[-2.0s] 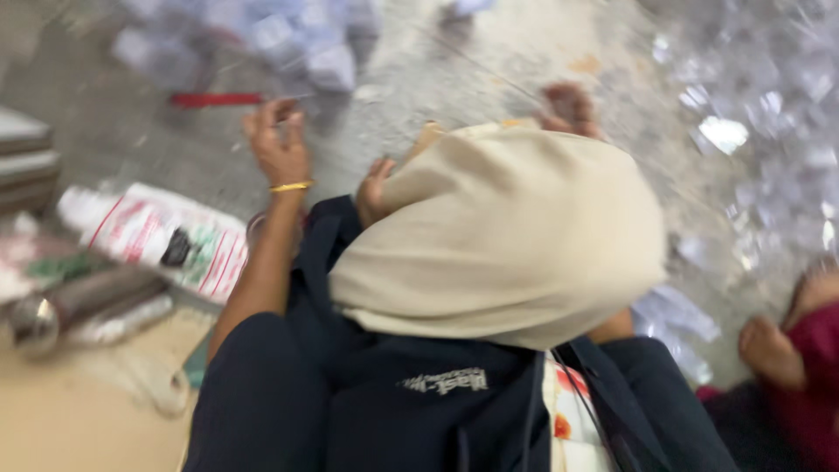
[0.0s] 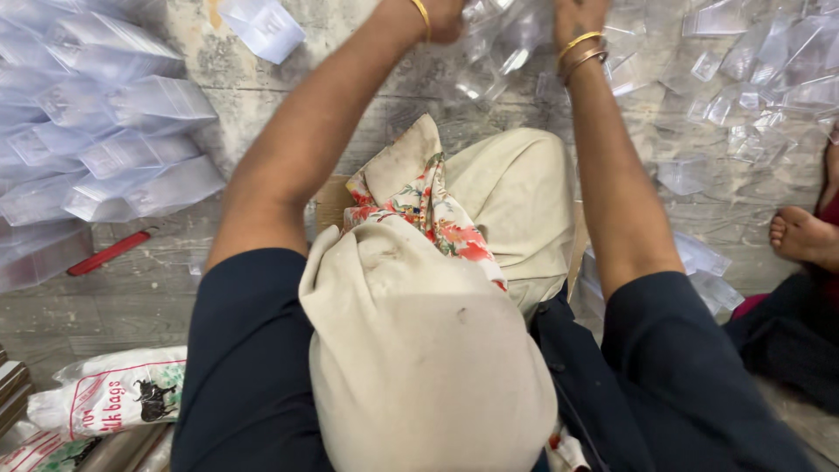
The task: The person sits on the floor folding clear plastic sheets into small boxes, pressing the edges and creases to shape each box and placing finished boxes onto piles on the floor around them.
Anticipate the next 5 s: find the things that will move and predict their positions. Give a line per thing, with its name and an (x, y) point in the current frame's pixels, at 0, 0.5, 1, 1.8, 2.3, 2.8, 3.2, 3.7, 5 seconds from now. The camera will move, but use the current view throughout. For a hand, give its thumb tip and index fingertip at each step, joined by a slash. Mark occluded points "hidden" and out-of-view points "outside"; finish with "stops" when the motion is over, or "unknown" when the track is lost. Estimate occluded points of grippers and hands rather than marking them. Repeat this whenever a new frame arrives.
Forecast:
stack of clear plastic boxes: (264, 26) (264, 26) (264, 26) (264, 26) (264, 26) (264, 26) (264, 26) (264, 26) outside
stack of clear plastic boxes: hidden hidden (481, 79) (499, 78) (494, 76) (500, 75) (489, 81) (512, 76) hidden

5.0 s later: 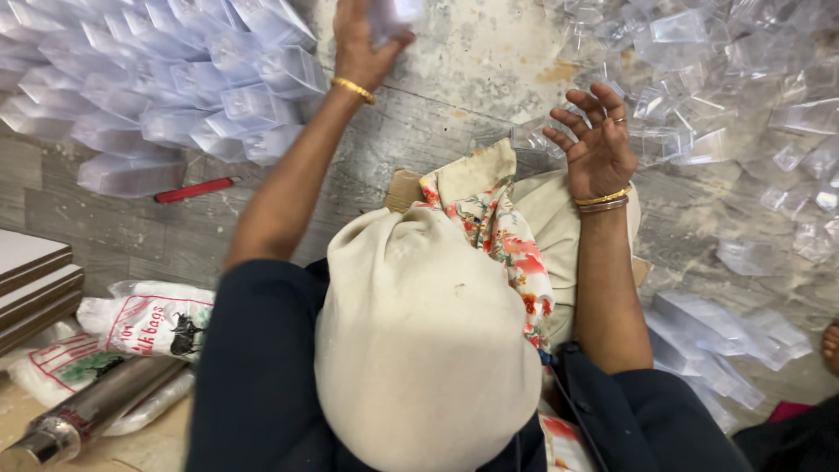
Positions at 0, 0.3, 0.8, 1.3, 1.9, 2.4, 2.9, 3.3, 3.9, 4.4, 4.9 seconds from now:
stack of clear plastic boxes: (397, 13) (333, 9) (314, 3) outside hidden hidden hidden hidden hidden hidden hidden
stack of clear plastic boxes: hidden hidden hidden hidden hidden (617, 102) (570, 142) (579, 142) (575, 140) (582, 140) (584, 93)
clear plastic box: hidden hidden hidden hidden hidden hidden hidden hidden hidden (518, 42) (269, 161)
left hand: (417, 30)/outside outside unknown
right hand: (610, 123)/(599, 86) (612, 121)/(601, 85) (611, 121)/(601, 86) (618, 128)/(639, 103) (641, 110)/(723, 63) (588, 112)/(643, 63) (573, 150)/(591, 110) (604, 142)/(604, 101) (612, 126)/(587, 113) (622, 118)/(603, 108) (634, 83)/(629, 70)

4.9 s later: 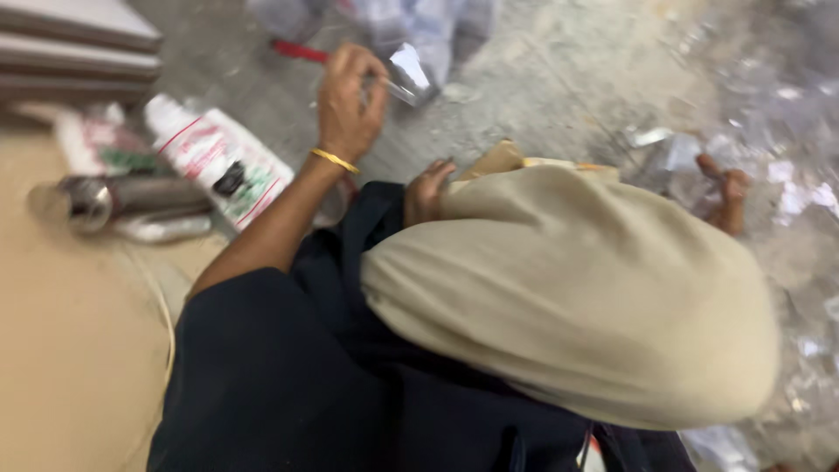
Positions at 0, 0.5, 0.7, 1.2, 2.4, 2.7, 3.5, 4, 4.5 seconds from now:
stack of clear plastic boxes: (684, 170) (687, 170) (681, 191) (674, 198) (665, 187) (659, 186) (660, 192) (679, 186) (679, 184)
clear plastic box: (404, 72) (374, 93) (363, 100) (336, 119) stops
left hand: (382, 82)/(379, 77) (346, 129)/(337, 116) (348, 143)/(337, 124) (455, 132)/(465, 120) (661, 157)/(654, 160) (649, 158)/(646, 159) (545, 120)/(550, 116) (319, 118)/(326, 107) (334, 145)/(338, 126)
right hand: (736, 184)/(736, 172) (732, 173)/(742, 163) (724, 193)/(737, 185) (686, 190)/(708, 180) (665, 199)/(689, 160) (660, 196)/(688, 169) (662, 202)/(685, 168) (681, 191)/(702, 165) (684, 192)/(707, 165)

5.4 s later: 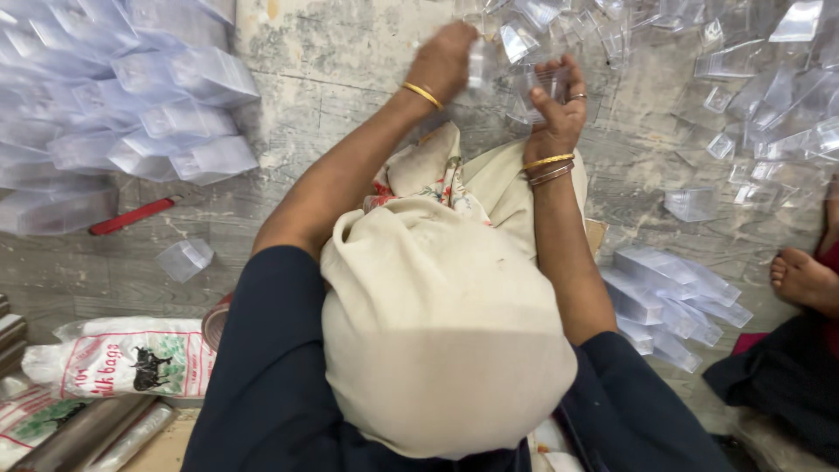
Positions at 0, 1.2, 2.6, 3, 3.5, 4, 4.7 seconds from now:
stack of clear plastic boxes: (545, 89) (543, 83) (500, 92) (497, 103) (491, 105) (516, 74) (564, 73)
left hand: (473, 43)/(488, 23) (508, 69)/(516, 73) (467, 111)/(477, 92) (470, 110)/(475, 105) (448, 86)/(446, 93) (165, 231)/(161, 241) (393, 130)/(404, 118)
right hand: (532, 88)/(569, 47) (519, 98)/(558, 51) (485, 126)/(504, 61) (505, 122)/(505, 62) (511, 113)/(505, 65) (531, 70)/(528, 23) (581, 73)/(604, 32)

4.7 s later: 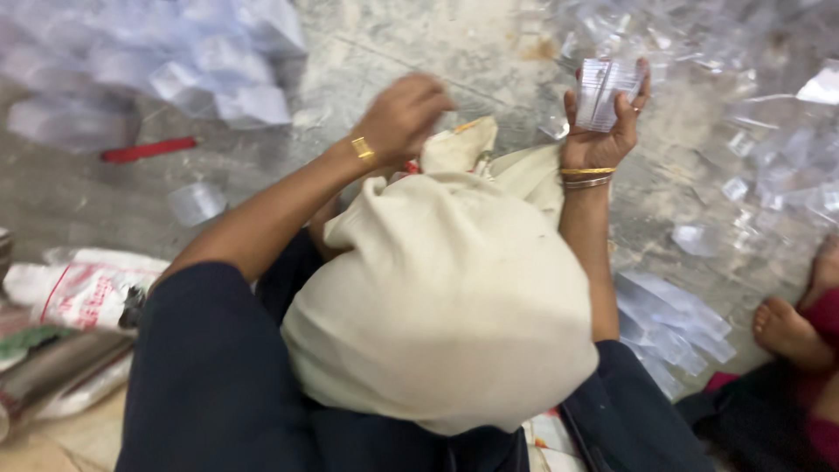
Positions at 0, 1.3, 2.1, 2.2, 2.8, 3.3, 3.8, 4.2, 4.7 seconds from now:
stack of clear plastic boxes: (604, 94) (547, 104) (532, 108) (529, 107) (389, 33) (391, 22) stops
clear plastic box: hidden hidden hidden hidden hidden hidden (609, 97) (586, 89) (544, 89)
left hand: (430, 118)/(444, 107) (524, 111)/(526, 83) (524, 136)/(525, 91) (517, 133)/(518, 93) (393, 40)/(394, 11) (500, 33)/outside (508, 28)/(520, 21) (541, 65)/(544, 54) (512, 81)/(524, 80)
right hand: (620, 98)/(647, 63) (541, 113)/(557, 84) (510, 128)/(568, 70) (511, 133)/(564, 69) (618, 122)/(662, 109) (714, 166)/(762, 202) (605, 87)/(646, 76) (582, 97)/(628, 72) (523, 107)/(553, 59)

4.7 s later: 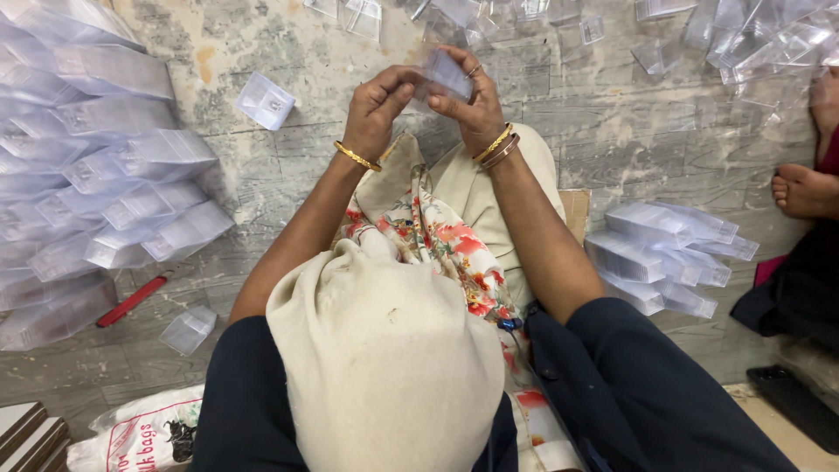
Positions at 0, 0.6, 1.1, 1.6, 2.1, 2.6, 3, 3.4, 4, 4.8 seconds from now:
clear plastic box: (444, 79) (456, 67) (459, 65) (451, 68) (463, 72) (452, 71) (412, 98) (172, 262) (204, 304) (185, 330)
left hand: (410, 87)/(421, 80) (384, 49)/(388, 33) (409, 70)/(413, 64) (437, 92)/(438, 82) (395, 68)/(394, 63) (437, 102)/(435, 88) (410, 112)/(401, 90) (192, 276)/(164, 269) (215, 324)/(207, 308) (420, 67)/(439, 42)
right hand: (433, 105)/(441, 46) (445, 100)/(458, 34) (466, 97)/(472, 29) (463, 102)/(469, 31) (467, 100)/(472, 30) (462, 110)/(460, 39) (443, 114)/(464, 29) (467, 46)/outside (472, 47)/outside (452, 80)/(456, 53)

